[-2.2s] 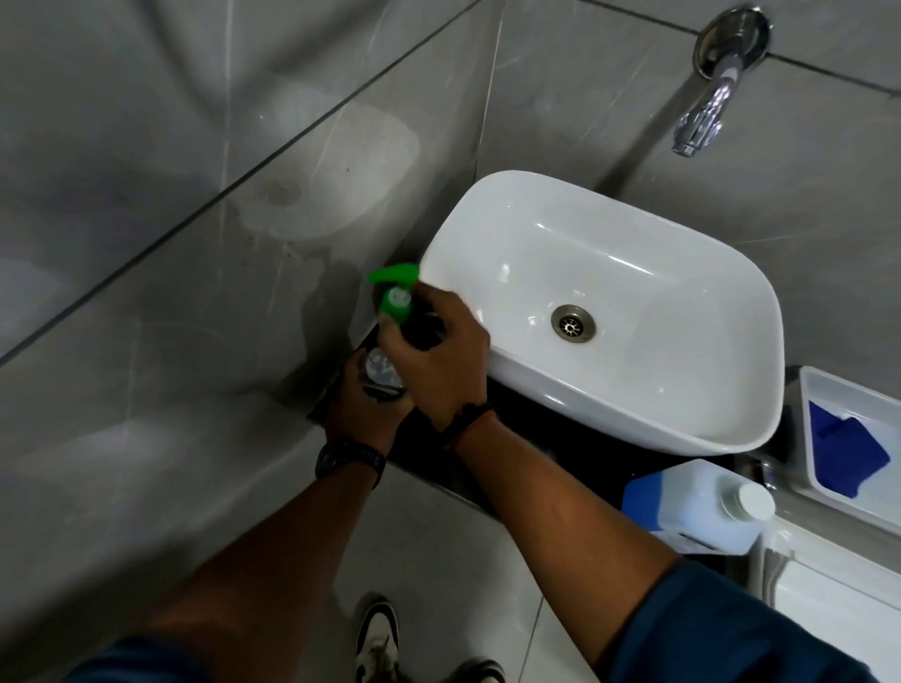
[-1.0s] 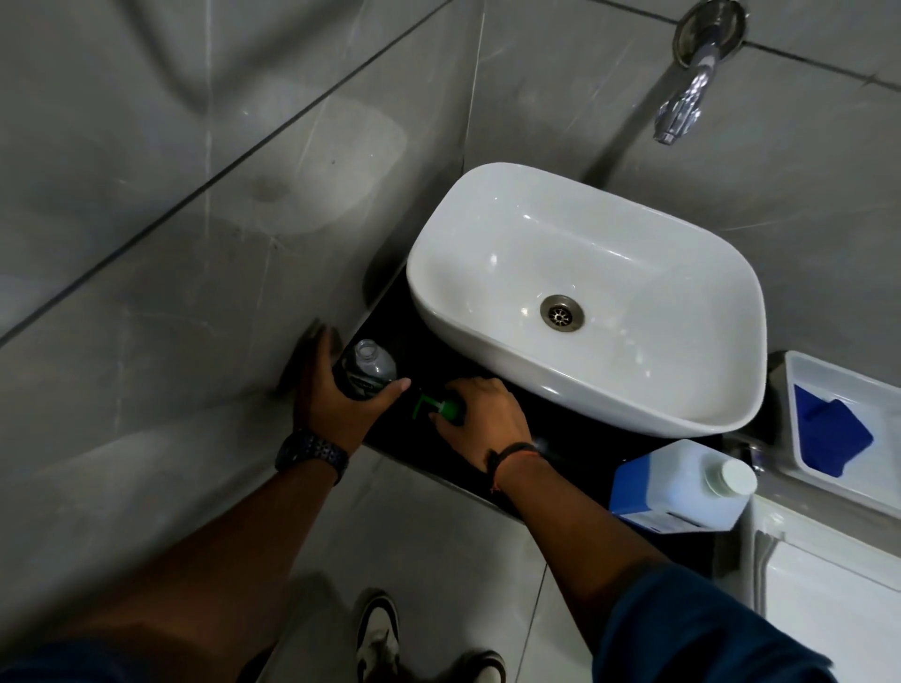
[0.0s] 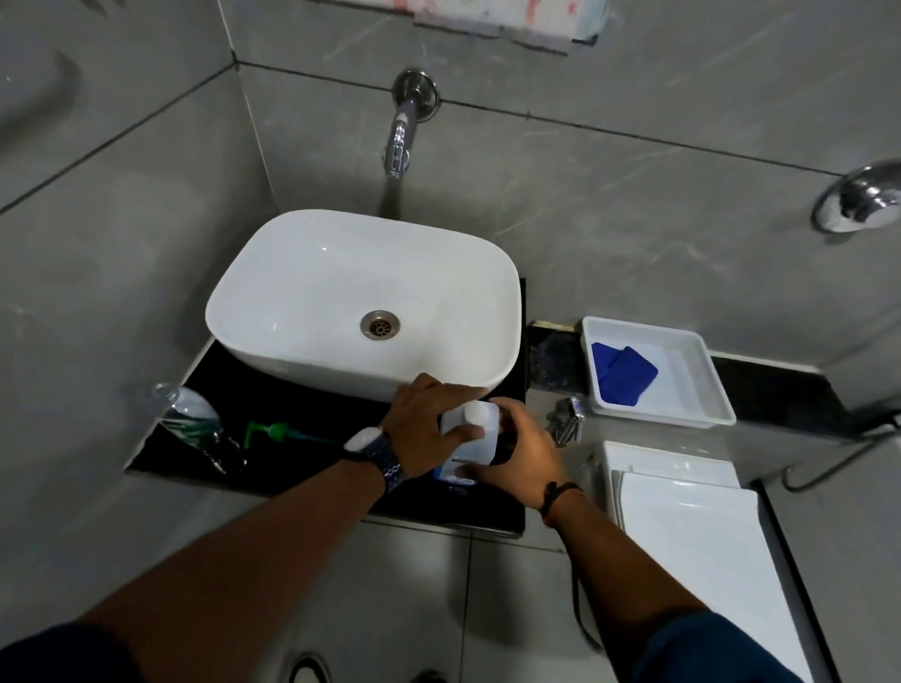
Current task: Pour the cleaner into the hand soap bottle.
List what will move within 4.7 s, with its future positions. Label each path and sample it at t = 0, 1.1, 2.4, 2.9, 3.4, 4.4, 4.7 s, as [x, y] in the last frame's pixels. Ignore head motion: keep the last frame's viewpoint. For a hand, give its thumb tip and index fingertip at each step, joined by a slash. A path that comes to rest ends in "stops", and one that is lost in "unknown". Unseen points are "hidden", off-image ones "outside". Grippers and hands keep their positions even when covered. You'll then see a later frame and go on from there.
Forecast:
clear Dettol hand soap bottle: [193, 418] [193, 418] [193, 418] [186, 410] [188, 361] [371, 252] [380, 227]
translucent bottle of blue cleaner: [470, 444] [465, 434] [461, 438] [458, 438] [446, 398] [481, 161] [490, 138]
white screw cap: [476, 414] [474, 411] [406, 471] stops
left hand: [480, 425]/[481, 388] [488, 433]/[463, 389] [339, 435]/[292, 443] [235, 410]/[163, 396] [233, 365]/[162, 339] [417, 290]/[335, 195] [429, 266]/[339, 162]
right hand: [457, 470]/[482, 405] [453, 458]/[474, 403] [449, 461]/[476, 413] [441, 463]/[473, 414] [418, 406]/[466, 371] [475, 210]/[490, 127] [488, 197]/[500, 94]

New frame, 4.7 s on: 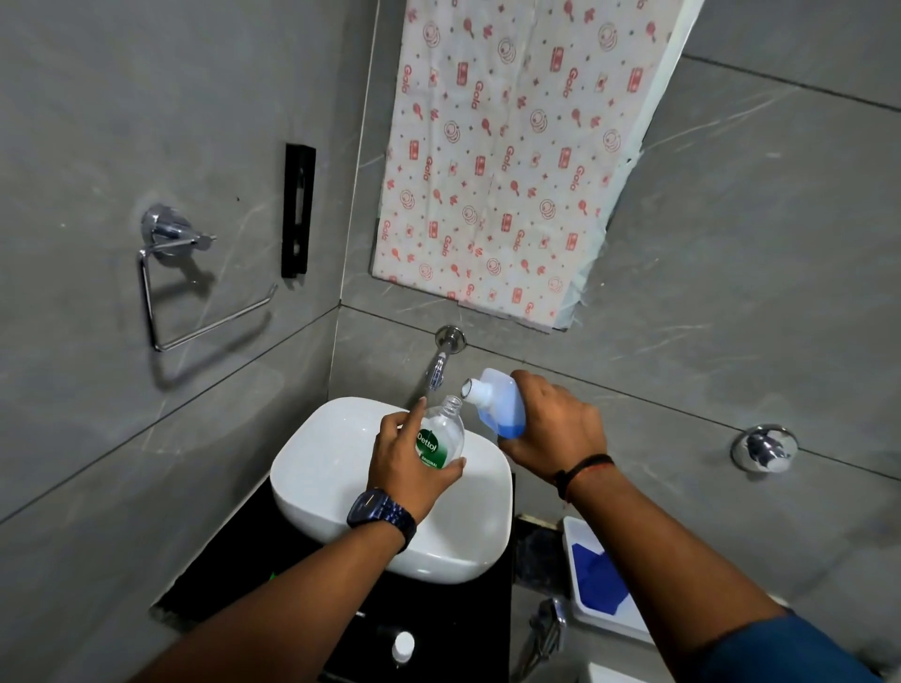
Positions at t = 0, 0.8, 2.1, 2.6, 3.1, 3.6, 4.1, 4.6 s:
clear Dettol hand soap bottle: [439, 438] [449, 433] stops
translucent bottle of blue cleaner: [507, 404] [527, 399] stops
left hand: [465, 465]/[423, 400] [477, 460]/[435, 393] stops
right hand: [504, 433]/[514, 387] [517, 430]/[523, 380] [516, 426]/[523, 373] [520, 428]/[525, 376] [519, 429]/[524, 376] [517, 426]/[523, 372] [518, 427]/[523, 373] [522, 432]/[526, 380]

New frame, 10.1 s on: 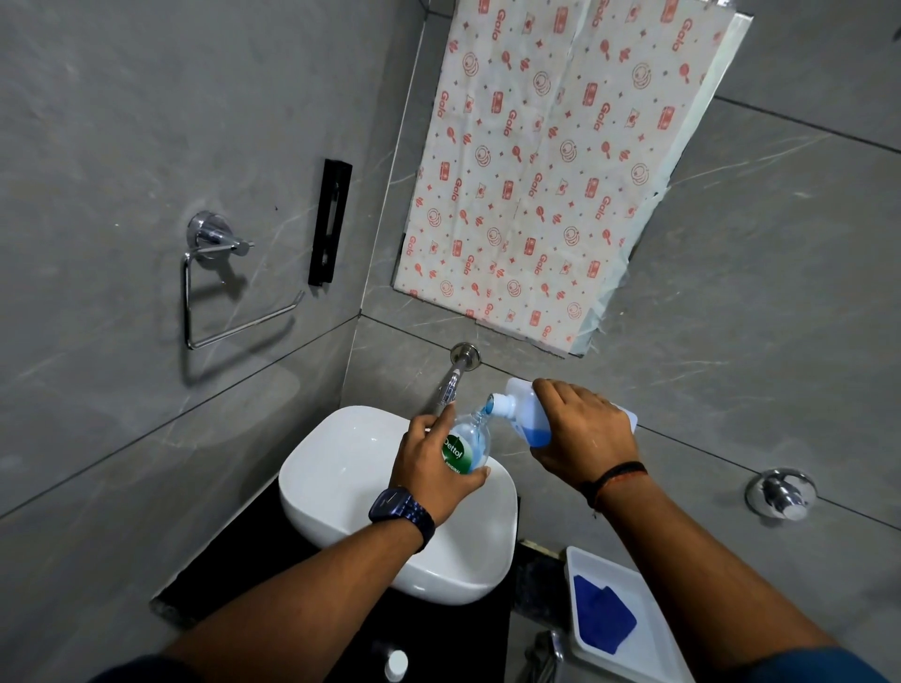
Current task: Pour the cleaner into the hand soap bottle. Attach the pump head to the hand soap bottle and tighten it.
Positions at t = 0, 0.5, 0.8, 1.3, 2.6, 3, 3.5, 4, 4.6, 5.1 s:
clear Dettol hand soap bottle: [465, 444] [465, 444] [467, 443] [468, 441] [465, 441] [466, 440] [464, 442] [463, 442] [424, 452] [273, 541]
translucent bottle of blue cleaner: [548, 413] [548, 413] [550, 412] [551, 411] [549, 409] [549, 409] [547, 410] [545, 410] [513, 474] [446, 600]
left hand: [491, 475]/[450, 404] [492, 474]/[451, 403] [493, 472]/[452, 404] [494, 470]/[452, 402] [491, 467]/[449, 401] [491, 467]/[449, 401] [490, 468]/[450, 400] [488, 468]/[447, 401] [449, 479]/[414, 419] [298, 565]/[266, 519]
right hand: [535, 455]/[538, 399] [537, 453]/[538, 397] [536, 454]/[538, 396] [537, 451]/[540, 395] [533, 446]/[535, 389] [532, 446]/[535, 388] [533, 446]/[533, 389] [530, 443]/[533, 388] [494, 465]/[535, 440] [434, 618]/[468, 580]

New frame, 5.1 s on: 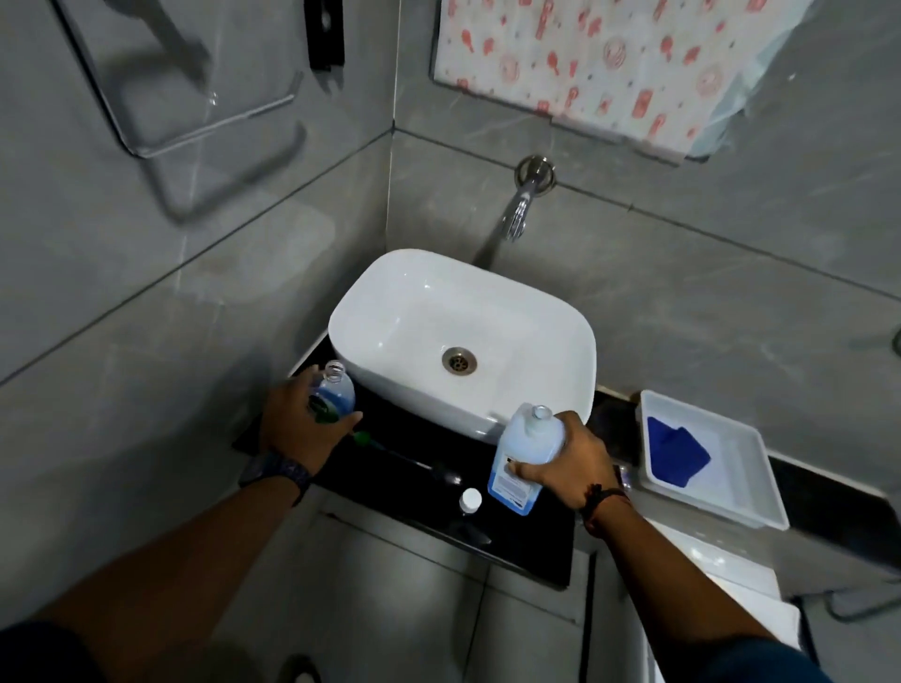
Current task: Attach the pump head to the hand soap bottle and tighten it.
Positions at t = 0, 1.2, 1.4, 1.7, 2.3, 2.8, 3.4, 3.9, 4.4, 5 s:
clear Dettol hand soap bottle: [331, 396] [309, 416] [308, 417] [310, 419] [321, 402] [357, 363] [378, 345] [389, 350] stops
green pump head with tube: [363, 439] [363, 439] [363, 439] [361, 438] [357, 325] [382, 241] [387, 301] [396, 304] stops
translucent bottle of blue cleaner: [525, 458] [492, 465] stops
left hand: [360, 418]/[320, 374] [341, 435]/[308, 396] [341, 435]/[307, 397] [339, 435]/[303, 396] [350, 419]/[316, 381] [388, 383]/[351, 336] [405, 365]/[370, 306] [421, 369]/[380, 311] [412, 364]/[377, 304] [412, 372]/[379, 310]
right hand: [510, 470]/[546, 433] [446, 491]/[477, 521] [405, 475]/[427, 487] [361, 454]/[368, 427] [348, 334]/[361, 319] [371, 255]/[384, 239] [378, 313]/[386, 296] [383, 320]/[401, 306] [380, 320]/[417, 269] [380, 324]/[423, 269]

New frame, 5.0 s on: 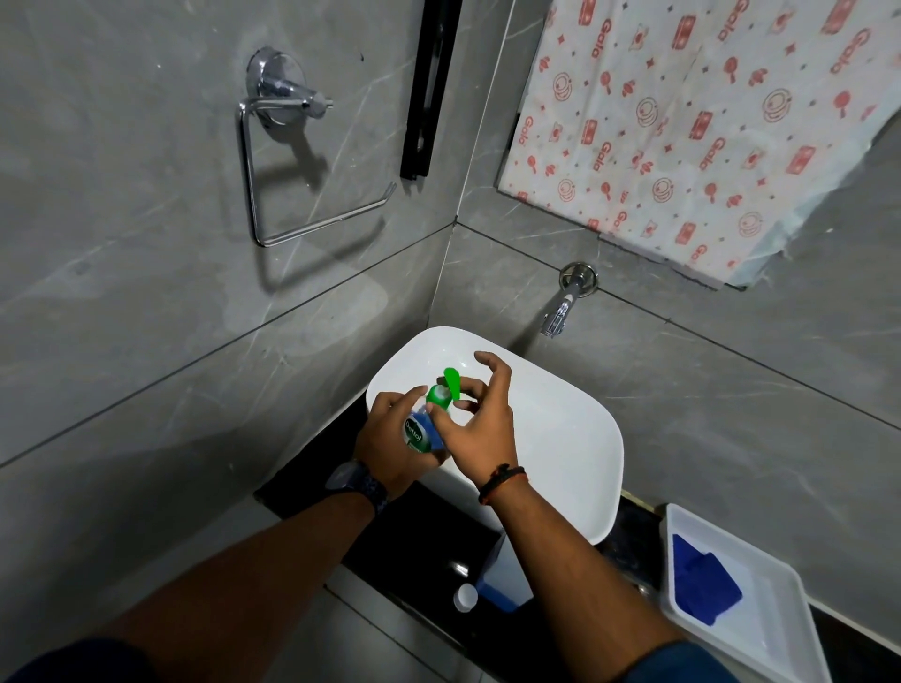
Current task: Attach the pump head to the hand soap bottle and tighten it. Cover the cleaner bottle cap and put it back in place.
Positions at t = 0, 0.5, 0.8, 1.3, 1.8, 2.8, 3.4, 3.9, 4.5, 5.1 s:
clear Dettol hand soap bottle: [424, 431] [425, 434] [426, 435] [424, 432] [425, 436] [373, 441] [338, 473] [336, 463] [339, 470] [339, 470]
green pump head with tube: [442, 391] [441, 394] [442, 396] [444, 394] [445, 396] [378, 409] [340, 446] stops
translucent bottle of blue cleaner: [505, 577] [505, 577] [505, 577] [505, 577] [505, 577] [505, 577] [505, 577] [505, 577] [527, 570] [522, 562]
white screw cap: [466, 597] [466, 597] [466, 597] [466, 597] [466, 597] [466, 597] [466, 597] [466, 597] [466, 597] [464, 571]
left hand: [444, 454]/[422, 389] [447, 458]/[424, 393] [445, 459]/[424, 392] [446, 458]/[421, 390] [442, 458]/[428, 393] [398, 462]/[373, 419] [359, 491]/[334, 445] [373, 477]/[334, 411] [497, 584]/[482, 555] [475, 581]/[464, 566]
right hand: [423, 405]/[471, 360] [420, 409]/[471, 357] [419, 409]/[469, 357] [422, 408]/[470, 361] [423, 409]/[459, 364] [405, 412]/[422, 460] [353, 533]/[374, 490] [372, 512]/[391, 475] [538, 549]/[573, 521] [505, 595]/[538, 547]

